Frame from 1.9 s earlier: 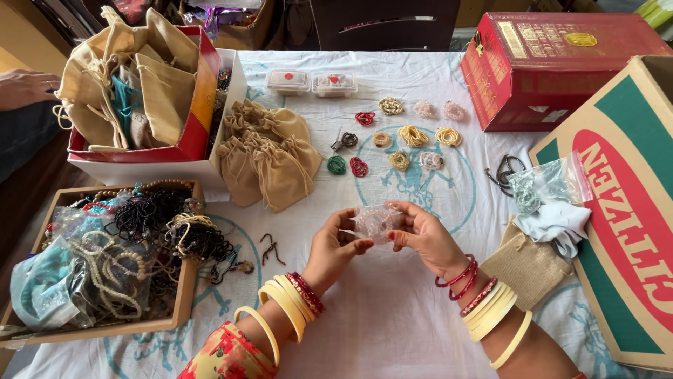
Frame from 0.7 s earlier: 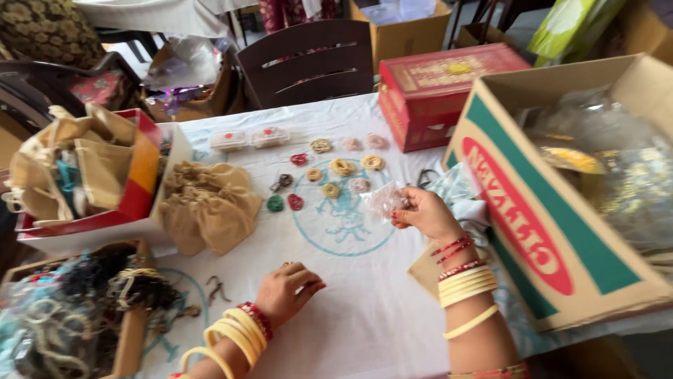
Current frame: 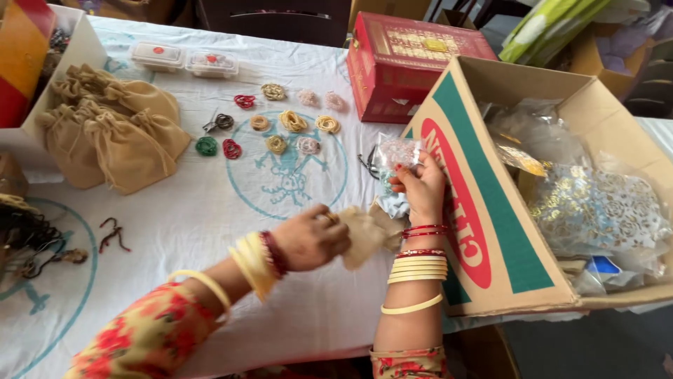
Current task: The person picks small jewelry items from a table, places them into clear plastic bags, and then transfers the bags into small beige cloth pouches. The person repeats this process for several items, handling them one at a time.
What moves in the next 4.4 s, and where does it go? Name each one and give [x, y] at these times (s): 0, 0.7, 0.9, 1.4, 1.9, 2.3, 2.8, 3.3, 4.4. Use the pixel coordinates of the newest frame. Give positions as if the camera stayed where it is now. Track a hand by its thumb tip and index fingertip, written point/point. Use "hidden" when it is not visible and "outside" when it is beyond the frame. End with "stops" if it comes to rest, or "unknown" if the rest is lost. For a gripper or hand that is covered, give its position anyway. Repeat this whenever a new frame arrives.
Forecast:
small clear bag of pink beads: [399, 155] [352, 189] [352, 190] [338, 213] [329, 211] [318, 196] [309, 194] [306, 199] [305, 199]
beige drawstring cloth pouch: [363, 235] [296, 244] [291, 239] [286, 247] [284, 241] [282, 235] [268, 249] [282, 249] [290, 233]
left hand: [335, 248]/[339, 242] [310, 226]/[326, 222] [301, 219]/[307, 220] [298, 222]/[307, 215] [290, 217]/[298, 212] [297, 224]/[309, 209] [304, 212]/[284, 171] [302, 218]/[304, 177] [312, 210]/[320, 200]
right hand: [397, 166]/[403, 151] [364, 196]/[364, 176] [365, 197]/[363, 179] [346, 216]/[335, 201] [341, 210]/[334, 195] [329, 200]/[326, 190] [322, 202]/[323, 188] [310, 211]/[314, 197] [301, 214]/[307, 191]

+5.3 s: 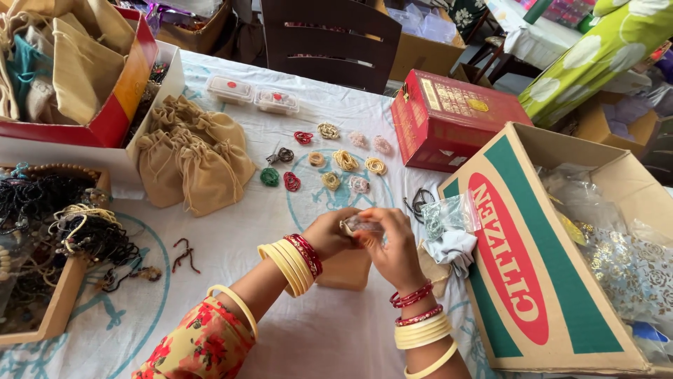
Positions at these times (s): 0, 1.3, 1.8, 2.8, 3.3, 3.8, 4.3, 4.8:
beige drawstring cloth pouch: [346, 265] [353, 233] [348, 232] [347, 231] [352, 231] [338, 216] [173, 201] [151, 190]
left hand: [364, 244]/[368, 221] [350, 214]/[352, 195] [331, 210]/[330, 207] [314, 206]/[311, 205] [352, 253]/[356, 192] [341, 228]/[338, 190] [171, 194]/[170, 165] [155, 165]/[133, 127]
right hand: [356, 229]/[369, 211] [381, 222]/[384, 214] [389, 226]/[388, 220] [401, 219]/[403, 219] [390, 241]/[390, 240] [382, 220]/[382, 218] [370, 227]/[369, 222] [372, 229]/[368, 224]

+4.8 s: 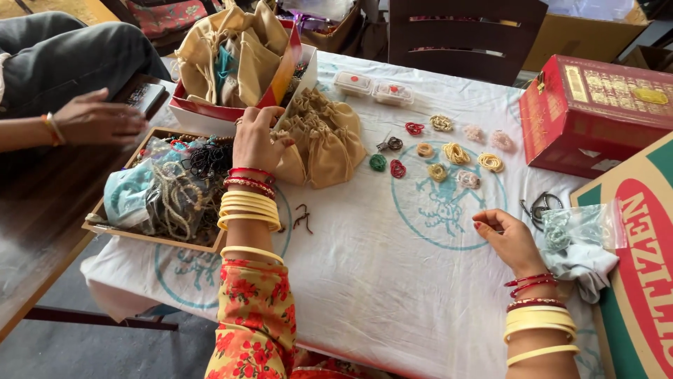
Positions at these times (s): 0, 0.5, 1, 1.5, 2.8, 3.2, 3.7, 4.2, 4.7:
clear plastic bag: hidden hidden hidden hidden [436, 219] [461, 234] [463, 259] [440, 271] [447, 281]
left hand: [291, 140]/[280, 109] [449, 254]/[454, 233] [459, 256]/[457, 251] [452, 265]/[454, 260] [438, 217]/[440, 210] [461, 258]/[454, 212] [430, 228]/[441, 221] [454, 240]/[442, 234] [447, 229]/[459, 236]
right hand: [478, 226]/[475, 219] [552, 204]/[554, 202] [640, 233]/outside outside [435, 247]/[442, 238] [483, 231]/[484, 217] [478, 236]/[478, 224] [456, 250]/[454, 232] [464, 240]/[469, 220]

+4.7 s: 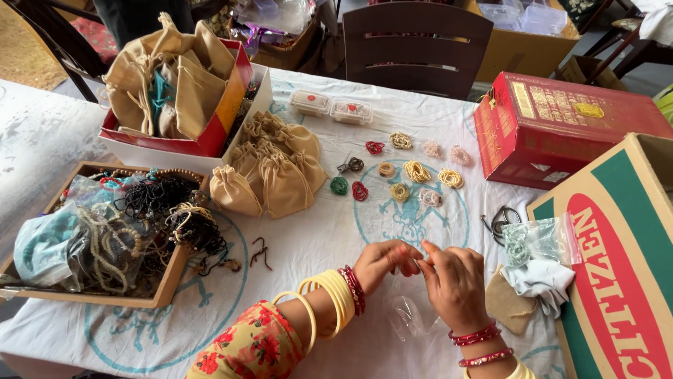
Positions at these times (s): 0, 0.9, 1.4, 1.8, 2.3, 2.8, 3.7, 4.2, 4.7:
clear plastic bag: [408, 307] [431, 241] [437, 246] [429, 251] [413, 254] [421, 251] [409, 254] [409, 260] [397, 247]
left hand: [405, 251]/[418, 256] [411, 246]/[403, 242] [420, 260]/[409, 258] [416, 253]/[415, 245] [406, 243]/[406, 241] [429, 272]/[400, 211] [388, 226]/[388, 208] [382, 239]/[393, 207] [380, 223]/[394, 216]
right hand: [421, 262]/[423, 243] [419, 317]/[449, 311] [418, 285]/[431, 273] [410, 282]/[410, 276] [399, 281]/[407, 254] [416, 263]/[432, 236] [394, 280]/[394, 252] [396, 288]/[399, 263] [386, 295]/[385, 269]

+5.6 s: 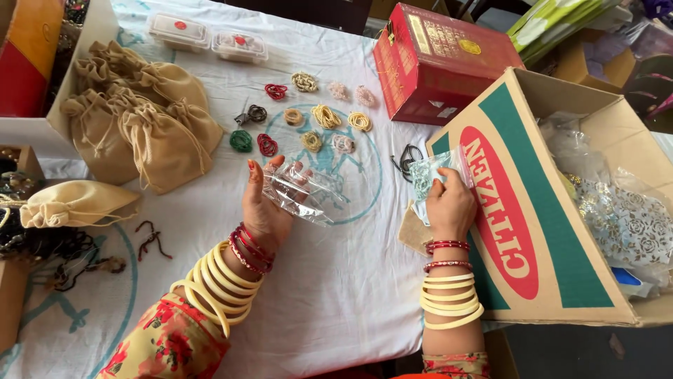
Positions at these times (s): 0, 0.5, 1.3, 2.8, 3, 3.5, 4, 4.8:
clear plastic bag: [303, 192] [300, 191] [300, 192] [304, 194] [309, 206] [321, 226] [285, 189] [257, 170]
pale green beads in clear packet: [431, 174] [411, 169] [339, 212] [324, 214] [315, 220] [337, 232] [410, 190] hidden
left hand: [249, 165]/[281, 157] [246, 161]/[280, 155] [232, 161]/[272, 153] [244, 165]/[288, 157] [245, 170]/[296, 164] [266, 183]/[323, 181] [213, 163]/[268, 149] [188, 159]/[231, 142]
right hand: [436, 182]/[439, 170] [414, 182]/[421, 179] [359, 192]/[364, 191] [344, 211]/[349, 201] [338, 243]/[351, 212] [344, 243]/[348, 226] [425, 175]/[427, 168] [389, 197]/[412, 171]

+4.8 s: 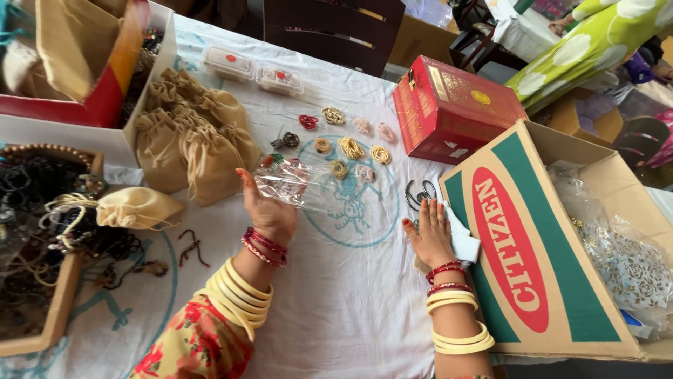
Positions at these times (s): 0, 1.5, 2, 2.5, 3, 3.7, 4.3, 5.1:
clear plastic bag: [292, 185] [324, 200] [314, 213] [317, 219] [324, 211] [346, 234] [381, 232] [355, 221]
pale pink bead bracelet: [386, 133] [369, 213] [328, 225] [315, 211] [322, 204] [342, 239] [386, 267] [353, 234]
left hand: [235, 171]/[271, 159] [259, 186]/[299, 177] [260, 188]/[300, 183] [260, 190]/[306, 183] [260, 189]/[301, 180] [292, 203]/[339, 203] [359, 227]/[356, 199] [335, 198]/[348, 203]
right hand: [404, 221]/[427, 198] [372, 206]/[375, 195] [341, 241]/[338, 217] [334, 259]/[349, 240] [357, 239]/[366, 228] [360, 258]/[369, 245] [392, 230]/[401, 228] [388, 216]/[401, 184]

